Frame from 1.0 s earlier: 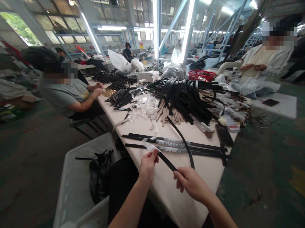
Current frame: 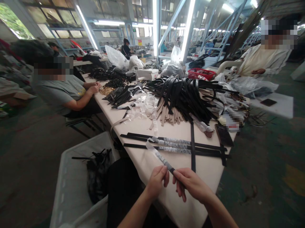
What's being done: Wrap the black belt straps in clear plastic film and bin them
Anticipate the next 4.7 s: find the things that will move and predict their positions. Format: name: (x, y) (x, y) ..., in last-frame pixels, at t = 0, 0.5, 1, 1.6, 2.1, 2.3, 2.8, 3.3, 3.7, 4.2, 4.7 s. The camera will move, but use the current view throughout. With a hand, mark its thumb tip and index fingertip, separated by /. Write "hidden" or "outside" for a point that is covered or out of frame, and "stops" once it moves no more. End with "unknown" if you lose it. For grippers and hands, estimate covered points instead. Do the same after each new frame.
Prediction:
black belt strap: (193, 167) (198, 185) (183, 178) (183, 175) (185, 173) (185, 172) (179, 165) (177, 163) (171, 157) (156, 159) (163, 142)
clear plastic sleeve: (152, 148) (157, 148) (142, 149) (146, 146) (155, 153) (154, 155) (151, 152) (153, 155) (176, 157) (178, 160) (184, 146)
left hand: (168, 167)/(169, 182) (167, 167)/(168, 182) (167, 168)/(168, 183) (172, 166)/(173, 180) (177, 180)/(174, 175) (175, 165)/(174, 162) (183, 166)/(180, 165) (180, 168)/(181, 164) (130, 153)/(132, 153) (119, 157)/(122, 150) (121, 143)/(122, 137)
right hand: (174, 171)/(173, 184) (176, 176)/(177, 187) (178, 177)/(181, 188) (183, 173)/(186, 183) (194, 180)/(195, 187) (195, 177)/(196, 185) (189, 172)/(191, 180) (190, 171)/(193, 177) (211, 162)/(214, 165) (150, 158)/(148, 154) (203, 159)/(201, 157)

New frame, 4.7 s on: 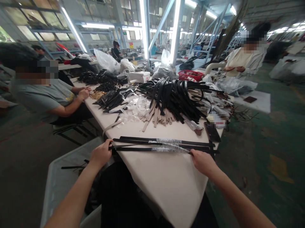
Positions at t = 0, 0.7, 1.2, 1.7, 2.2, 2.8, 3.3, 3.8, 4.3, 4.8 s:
black belt strap: (155, 144) (160, 148) stops
clear plastic sleeve: (175, 146) (174, 148) (169, 149) stops
black belt strap: hidden hidden (178, 113) (188, 124) (188, 140) (190, 169) (193, 177) (193, 178) (194, 179) (195, 181)
clear plastic sleeve: hidden hidden hidden (132, 111) (138, 115) (142, 138) (143, 140) stops
left hand: (112, 148)/(113, 142) (168, 148)/(168, 143) (159, 147)/(161, 142) (136, 120)/(137, 117) (143, 128)/(145, 127) (151, 164)/(155, 168) (156, 162)/(155, 167) (156, 160)/(156, 167) (158, 163)/(157, 171) (160, 166)/(160, 173)
right hand: (193, 156)/(191, 155) (208, 150)/(200, 143) (180, 120)/(182, 119) (197, 131)/(193, 132) unknown

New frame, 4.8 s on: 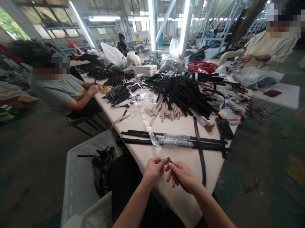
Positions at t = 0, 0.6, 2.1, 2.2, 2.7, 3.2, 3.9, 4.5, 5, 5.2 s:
black belt strap: (204, 177) (202, 167) (182, 164) (183, 164) (181, 164) (176, 161) (179, 159) (165, 157) (145, 159) (149, 151)
clear plastic sleeve: (151, 134) (148, 136) (142, 144) (140, 144) (146, 148) (147, 150) (170, 156) (173, 157) (181, 159) (184, 155)
left hand: (167, 159)/(167, 166) (164, 158)/(164, 165) (176, 160)/(176, 168) (176, 161)/(176, 169) (185, 170)/(182, 177) (177, 161)/(177, 161) (170, 159)/(172, 157) (136, 153)/(137, 153) (111, 155)/(112, 151) (116, 145)/(117, 142)
right hand: (168, 162)/(166, 172) (176, 172)/(179, 178) (183, 164)/(186, 171) (184, 166)/(187, 172) (184, 165)/(187, 172) (187, 166)/(189, 170) (193, 166)/(197, 170) (198, 158)/(198, 155) (170, 156)/(168, 156) (189, 158)/(185, 151)

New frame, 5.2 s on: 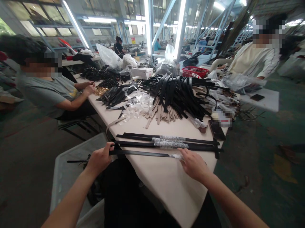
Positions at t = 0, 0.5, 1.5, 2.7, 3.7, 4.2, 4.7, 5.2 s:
black belt strap: (145, 154) (168, 153) (167, 147) stops
clear plastic sleeve: (180, 157) (181, 154) (171, 148) stops
black belt strap: hidden hidden (176, 107) hidden (188, 177) (188, 175) (194, 179) (190, 180)
clear plastic sleeve: hidden hidden hidden (145, 119) (152, 146) (153, 146) (144, 144) (142, 146)
left hand: (111, 149)/(112, 145) (191, 161)/(191, 155) (174, 153)/(175, 138) (156, 124)/(154, 127) (159, 154)/(158, 161) (158, 156)/(155, 164) (158, 157)/(157, 164) (161, 157)/(161, 166)
right hand: (185, 160)/(181, 153) (201, 154)/(197, 149) (178, 113)/(181, 113) unknown

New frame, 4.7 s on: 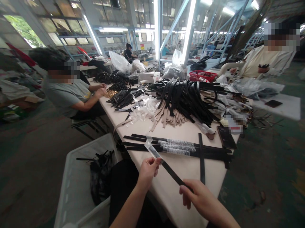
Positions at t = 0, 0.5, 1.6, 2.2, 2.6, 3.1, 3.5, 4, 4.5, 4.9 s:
black belt strap: (201, 187) (197, 187) (188, 185) (191, 188) (196, 185) (205, 183) (203, 181) (198, 179) (191, 177) (184, 175)
clear plastic sleeve: (150, 146) (148, 148) (147, 146) (152, 156) (164, 162) (171, 162) (168, 160) (166, 160) (160, 157) (152, 156)
left hand: (164, 160)/(162, 168) (166, 161)/(166, 170) (168, 163)/(169, 173) (177, 173)/(177, 184) (191, 183)/(191, 189) (138, 138)/(139, 136) (127, 133)/(127, 132) (145, 139)/(144, 133) (186, 170)/(182, 170) (186, 175)/(181, 173)
right hand: (176, 182)/(178, 191) (181, 176)/(181, 186) (185, 182)/(186, 193) (197, 194)/(202, 208) (196, 187)/(196, 195) (215, 191)/(220, 204) (210, 185)/(213, 194) (205, 181)/(207, 191) (201, 186)/(203, 195) (193, 184)/(195, 193)

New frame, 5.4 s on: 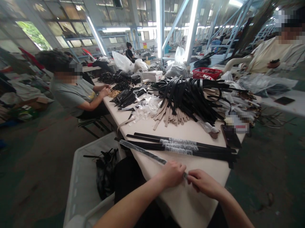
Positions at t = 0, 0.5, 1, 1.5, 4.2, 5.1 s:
black belt strap: (180, 172) (187, 172) (179, 163) (160, 164) (174, 155) (174, 155)
clear plastic sleeve: (152, 156) (177, 169) (184, 164) (180, 167) (178, 156) (178, 156)
black belt strap: hidden hidden hidden hidden (197, 154) (233, 189)
clear plastic sleeve: hidden hidden hidden hidden (141, 113) (154, 135)
left hand: (181, 176)/(180, 172) (174, 171)/(174, 168) (144, 159)/(147, 156) (126, 158)/(127, 154) (142, 118)/(142, 119) (160, 156)/(156, 153)
right hand: (189, 179)/(192, 187) (195, 178)/(199, 187) (225, 175)/(230, 183) (154, 163)/(154, 163) (186, 154)/(182, 156) (161, 160)/(162, 165)

